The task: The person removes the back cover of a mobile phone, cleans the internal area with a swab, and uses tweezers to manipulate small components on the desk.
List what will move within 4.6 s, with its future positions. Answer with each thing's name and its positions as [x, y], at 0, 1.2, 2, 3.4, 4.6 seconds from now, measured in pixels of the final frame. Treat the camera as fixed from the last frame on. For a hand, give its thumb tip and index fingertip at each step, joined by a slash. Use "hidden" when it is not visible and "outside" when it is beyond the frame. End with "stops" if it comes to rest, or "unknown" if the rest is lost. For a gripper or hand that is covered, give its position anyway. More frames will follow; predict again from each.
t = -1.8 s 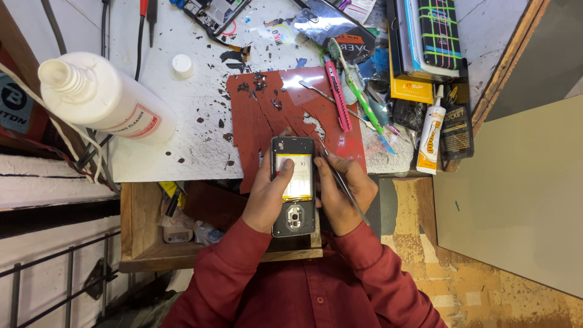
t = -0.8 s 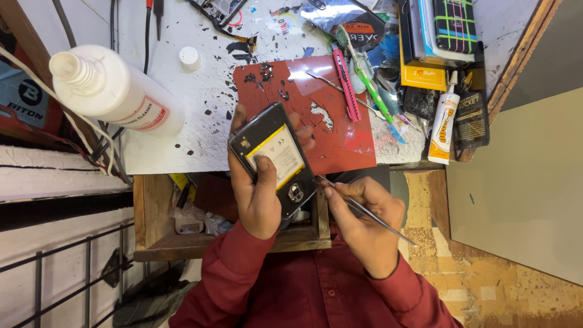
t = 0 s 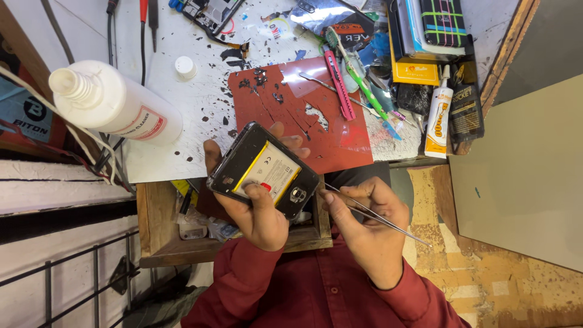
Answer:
black phone with exposed battery: [264, 171] [259, 161] [263, 158] [271, 168] [253, 168]
metal tweezers: [375, 215] [392, 178] [363, 199] [347, 181] [332, 127]
left hand: [254, 186]/[207, 141] [234, 165]/[205, 121] [230, 159]/[213, 116] [247, 180]/[227, 126] [212, 162]/[204, 116]
right hand: [332, 197]/[345, 198] [349, 185]/[350, 182] [323, 210]/[324, 207] [332, 202]/[327, 199] [330, 147]/[336, 151]

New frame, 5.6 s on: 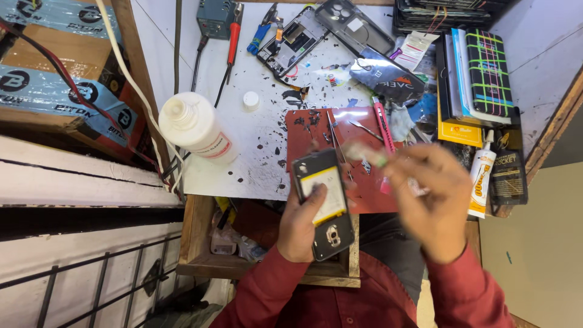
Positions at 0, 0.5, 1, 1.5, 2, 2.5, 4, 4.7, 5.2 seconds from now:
black phone with exposed battery: [322, 205] [340, 217] [356, 224] [337, 207] [349, 217] [298, 185] [308, 183] [302, 180] [336, 195]
green toothbrush: [387, 164] [394, 175] [386, 193] [391, 213] [396, 210] [386, 228] [414, 220] [376, 240] [380, 242]
left hand: [318, 184]/[314, 146] [347, 203]/[351, 165] [360, 210]/[367, 171] [335, 199]/[325, 156] [344, 207]/[335, 165] [293, 178]/[277, 148] [286, 171]/[263, 133] [270, 178]/[258, 140] [286, 191]/[310, 149]
right hand: [390, 169]/[392, 161] [392, 179]/[397, 166] [388, 202]/[393, 191] [382, 208]/[390, 206] [385, 201]/[391, 198] [373, 223]/[377, 219] [404, 226]/[405, 205] [369, 247]/[357, 227] [363, 244]/[344, 218]

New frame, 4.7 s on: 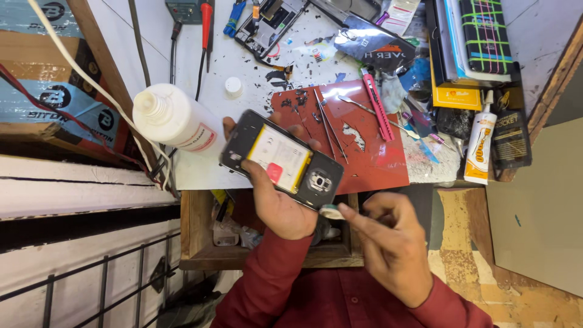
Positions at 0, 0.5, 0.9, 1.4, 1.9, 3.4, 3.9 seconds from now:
black phone with exposed battery: [281, 161] [316, 175] [350, 218] [340, 215] [243, 182] [248, 172] [239, 167]
green toothbrush: [364, 217] [367, 218] [419, 147] [406, 185] [350, 136] [373, 170] [368, 114]
left hand: [245, 163]/[232, 123] [265, 175]/[289, 128] [304, 172]/[372, 175] [301, 172]/[358, 160] [215, 160]/[266, 132] [212, 161]/[252, 129] [197, 163]/[235, 128]
right hand: [358, 224]/[342, 206] [350, 222]/[329, 198] [401, 145]/[386, 121] [380, 195]/[362, 183] [326, 137]/[338, 135] [350, 181]/[367, 173] [340, 111]/[360, 112]

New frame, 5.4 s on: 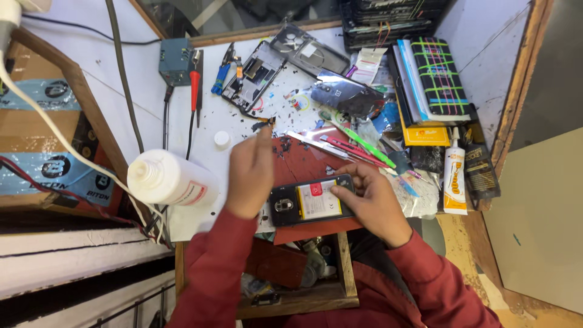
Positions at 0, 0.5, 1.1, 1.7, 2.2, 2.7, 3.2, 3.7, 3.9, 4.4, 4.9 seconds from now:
black phone back cover: [348, 95] [347, 96] [374, 185] [383, 208] [383, 209] [377, 198] [372, 201] [384, 203] [376, 207] [393, 212] [331, 124]
small black camera lens cover: hidden hidden [381, 156] [395, 188] [402, 194] [404, 195] [397, 201] [409, 206] [423, 202] [462, 191] [454, 187]
left hand: [267, 130]/[266, 155] [327, 85]/[315, 83] [362, 156]/[352, 128] [387, 203]/[388, 190] [394, 205]/[388, 203] [389, 214]/[373, 207] [385, 216]/[371, 210] [398, 219]/[389, 212] [406, 219]/[401, 209] [416, 218]/[411, 211] [367, 138]/[346, 127]
right hand: [332, 189]/[334, 176] [350, 173]/[360, 149] [380, 176]/[383, 156] [396, 199]/[393, 195] [405, 202]/[401, 190] [402, 204]/[401, 202] [396, 208]/[389, 202] [411, 207]/[403, 199] [405, 210]/[404, 202] [470, 193]/[454, 191] [463, 192]/[454, 193]

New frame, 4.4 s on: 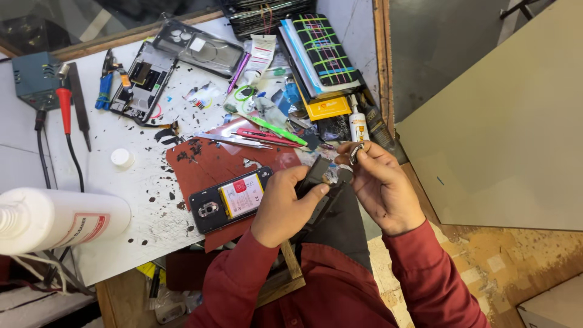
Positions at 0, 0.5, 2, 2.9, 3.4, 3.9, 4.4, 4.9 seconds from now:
black phone back cover: [322, 187] [245, 117] [194, 110] stops
small black camera lens cover: [356, 151] [355, 150] [317, 176] [314, 184] [320, 185] [323, 184] [355, 173] [348, 177]
left hand: [326, 187]/[322, 182] [262, 122]/[242, 115] [306, 181]/[310, 182] [306, 184]/[308, 181] [312, 187]/[308, 180] [316, 183]/[309, 178] [282, 161]/[283, 139] [235, 226]/[229, 175]
right hand: [362, 152]/[351, 153] [363, 152]/[357, 155] [320, 179]/[315, 178] [332, 189]/[335, 166] [322, 197]/[323, 187] [327, 193]/[333, 183] [354, 181]/[360, 181] [346, 184]/[354, 184]

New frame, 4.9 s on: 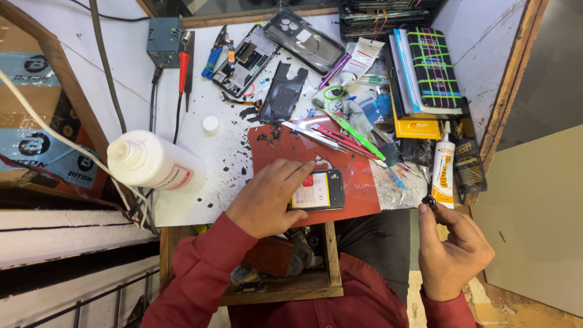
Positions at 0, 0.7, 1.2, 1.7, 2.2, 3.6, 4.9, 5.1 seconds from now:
black phone with exposed battery: [305, 190] [302, 90] [309, 47] [309, 47] [309, 47] [309, 47] hidden hidden
small black camera lens cover: [429, 201] [426, 210] [386, 200] [279, 177] [270, 170] [276, 177] [264, 171] [271, 174]
pink utility knife: [344, 141] [344, 141] [344, 141] [334, 133] [328, 113] [343, 151] [302, 179] [312, 173]
left hand: [302, 215]/[310, 164] [307, 117]/[294, 43] [343, 87]/[327, 47] [279, 179]/[276, 166] [274, 183]/[265, 159] [271, 176]/[272, 171] [267, 178]/[262, 164] [276, 180]/[271, 162]
right hand: [425, 208]/[433, 210] [423, 217]/[434, 213] [388, 213]/[398, 191] [329, 135]/[332, 128] [314, 123]/[321, 115] [319, 154]/[330, 161] [286, 182]/[283, 171] [295, 175]/[294, 165]

